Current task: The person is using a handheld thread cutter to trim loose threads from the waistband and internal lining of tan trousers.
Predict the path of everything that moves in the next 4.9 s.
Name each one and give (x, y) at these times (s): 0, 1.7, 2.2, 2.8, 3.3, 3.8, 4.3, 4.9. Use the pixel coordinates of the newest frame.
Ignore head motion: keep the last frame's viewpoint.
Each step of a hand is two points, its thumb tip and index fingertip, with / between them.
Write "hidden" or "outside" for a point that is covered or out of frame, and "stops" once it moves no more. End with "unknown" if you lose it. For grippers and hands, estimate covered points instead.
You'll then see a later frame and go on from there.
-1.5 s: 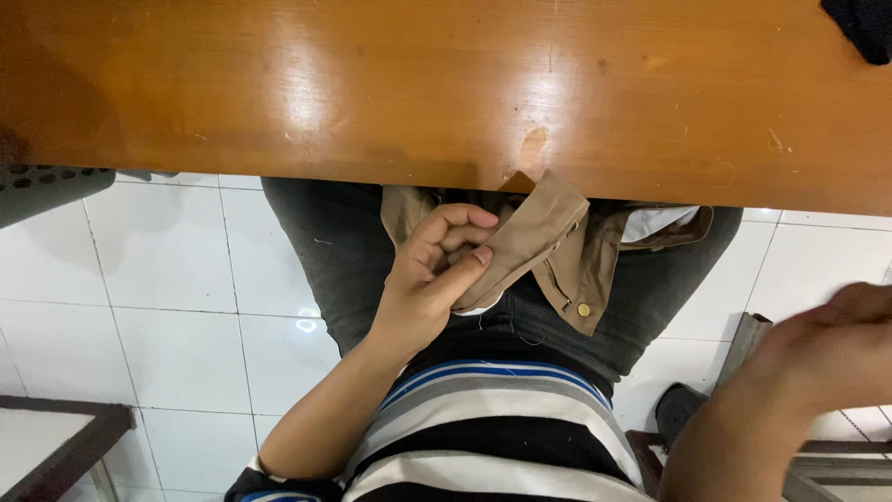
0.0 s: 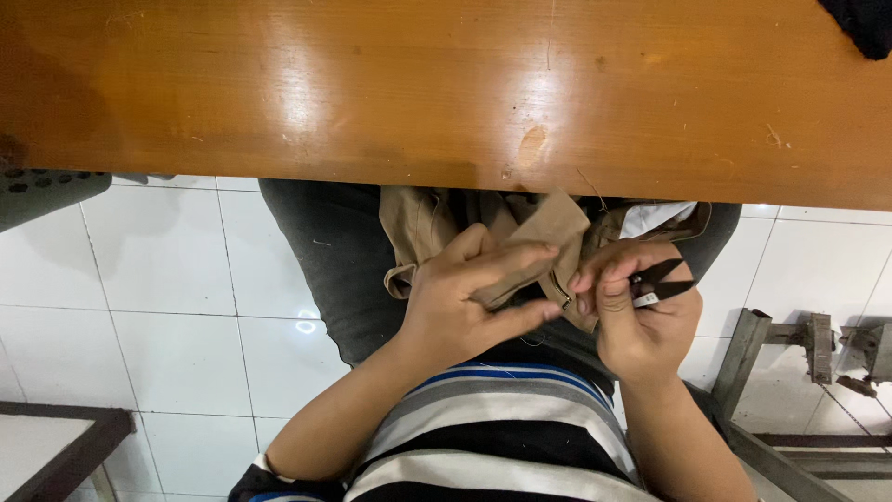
tan trousers with white lining: (537, 240) (518, 237) (496, 244) (600, 287) (695, 362) (580, 260) (570, 256) (572, 256)
black thread cutter snips: (658, 283) hidden (541, 250) hidden hidden hidden (643, 306) (652, 299)
left hand: (550, 300)/(549, 245) (430, 234)/(446, 195) (470, 274)/(484, 215) (502, 334)/(502, 299) (623, 410)/(650, 375) (520, 303)/(527, 292) (517, 316)/(515, 306) (516, 320)/(523, 260)

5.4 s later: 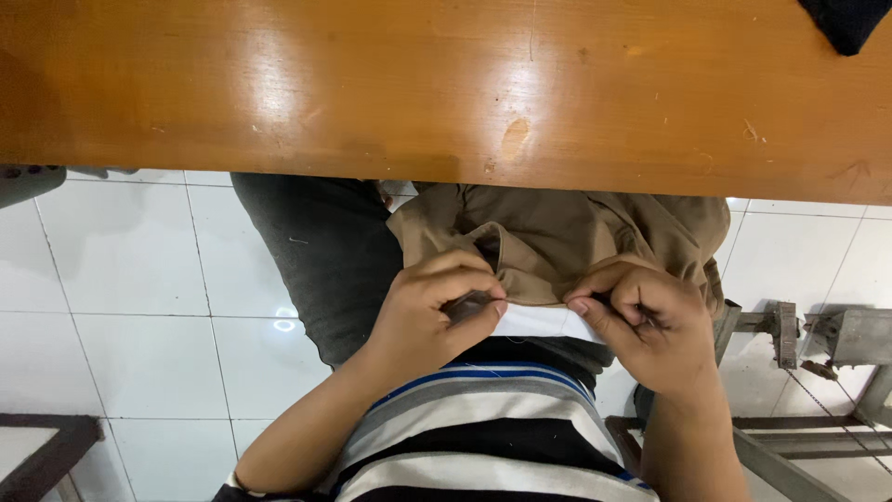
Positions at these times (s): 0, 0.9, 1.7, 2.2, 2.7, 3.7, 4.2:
tan trousers with white lining: (553, 248) (560, 253) (566, 257) (562, 255) (562, 255) (568, 260) (563, 246)
black thread cutter snips: (647, 319) (712, 311) (747, 303) (730, 315) (726, 309) (719, 297) (612, 348)
left hand: (498, 300)/(505, 296) (479, 287)/(477, 310) (505, 313)/(505, 326) (514, 318)/(490, 328) (503, 288)/(503, 308) (492, 304)/(471, 324) (498, 294)/(507, 271)
right hand: (572, 299)/(629, 334) (676, 254)/(692, 305) (681, 258)/(721, 303) (658, 276)/(704, 318) (614, 311)/(669, 312) (653, 288)/(700, 298) (548, 300)/(613, 330)

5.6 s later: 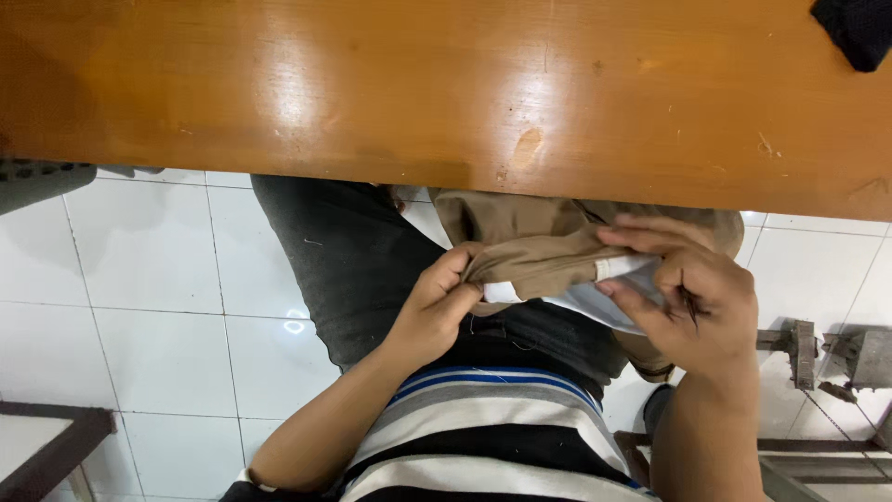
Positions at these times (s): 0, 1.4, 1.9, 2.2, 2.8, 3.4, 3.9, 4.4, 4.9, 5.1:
black thread cutter snips: (690, 305) (615, 403) (654, 364) (716, 360) (568, 335) (560, 330) stops
left hand: (478, 283)/(503, 268) (545, 323)/(537, 319) (548, 335)/(556, 301) (531, 310)/(538, 312) (533, 320)/(549, 307) stops
right hand: (600, 284)/(675, 311) (564, 311)/(604, 366) (574, 316)/(628, 349) (628, 346)/(673, 338) (563, 341)/(581, 313) (563, 337)/(577, 317) (559, 334)/(570, 317) stops

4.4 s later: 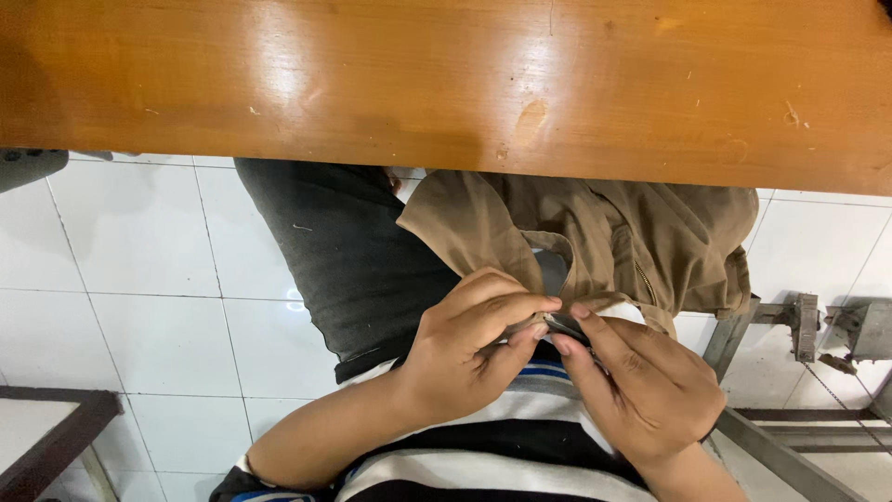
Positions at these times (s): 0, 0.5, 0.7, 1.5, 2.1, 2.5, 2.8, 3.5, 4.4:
tan trousers with white lining: (583, 248) (582, 249) (584, 251) (582, 249) (583, 250) (584, 250) (583, 249) (582, 249) (601, 254)
black thread cutter snips: (564, 326) (563, 326) (563, 324) (560, 326) (558, 324) (559, 325) (558, 324) (554, 320) (634, 314)
left hand: (538, 322)/(555, 303) (535, 322)/(554, 302) (533, 320)/(553, 301) (534, 318)/(551, 302) (536, 317)/(549, 299) (535, 315)/(544, 300) (536, 316)/(544, 301) (539, 314)/(542, 304) (526, 290)/(535, 249)
right hand: (561, 332)/(578, 308) (562, 332)/(578, 311) (562, 332)/(579, 313) (559, 334)/(574, 311) (559, 332)/(574, 310) (560, 332)/(577, 311) (558, 330)/(574, 312) (556, 330)/(571, 316) (570, 287)/(571, 285)

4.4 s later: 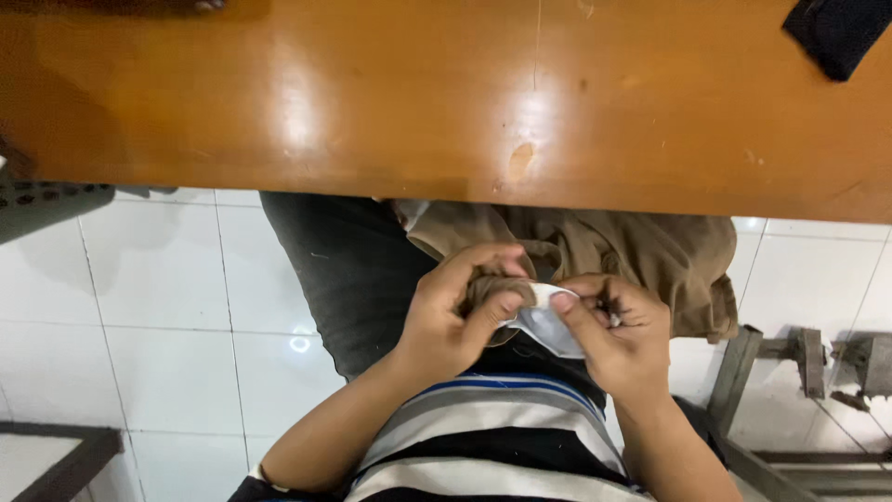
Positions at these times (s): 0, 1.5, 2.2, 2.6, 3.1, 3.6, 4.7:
tan trousers with white lining: (578, 265) (559, 151) (552, 155) (533, 154) (506, 173) (529, 186) (527, 188)
black thread cutter snips: (610, 318) (651, 164) (549, 351) (620, 236) (643, 126) (713, 173) (729, 148)
left hand: (515, 295)/(522, 260) (423, 159)/(457, 137) (372, 173)/(440, 130) (394, 193)/(393, 136) (364, 191)/(339, 139) (360, 202)/(368, 153) (331, 164)/(352, 134)
right hand: (555, 296)/(556, 295) (652, 120)/(600, 116) (490, 329)/(531, 343) (555, 202)/(591, 249) (533, 128)/(595, 153) (643, 146)/(684, 194) (734, 162)/(743, 146)

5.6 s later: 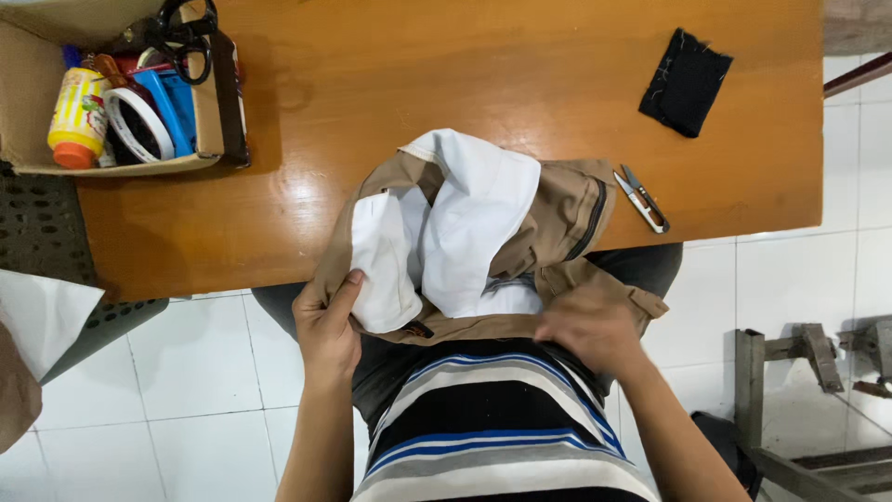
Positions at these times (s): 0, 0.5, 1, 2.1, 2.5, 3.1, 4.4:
tan trousers with white lining: (481, 248) (476, 248) (476, 248) (481, 247) (479, 247) (473, 247) (415, 260)
left hand: (355, 280)/(351, 273) (350, 269)/(347, 257) (348, 272)/(344, 254) (345, 269)/(340, 255) (343, 267)/(335, 254) (450, 342)/(460, 341) (333, 362)/(338, 312)
right hand: (545, 299)/(559, 281) (618, 299)/(608, 303) (545, 307)/(552, 301) (548, 311)/(544, 306) (572, 311)/(565, 314) (580, 302)/(629, 270) (593, 287)/(563, 259)

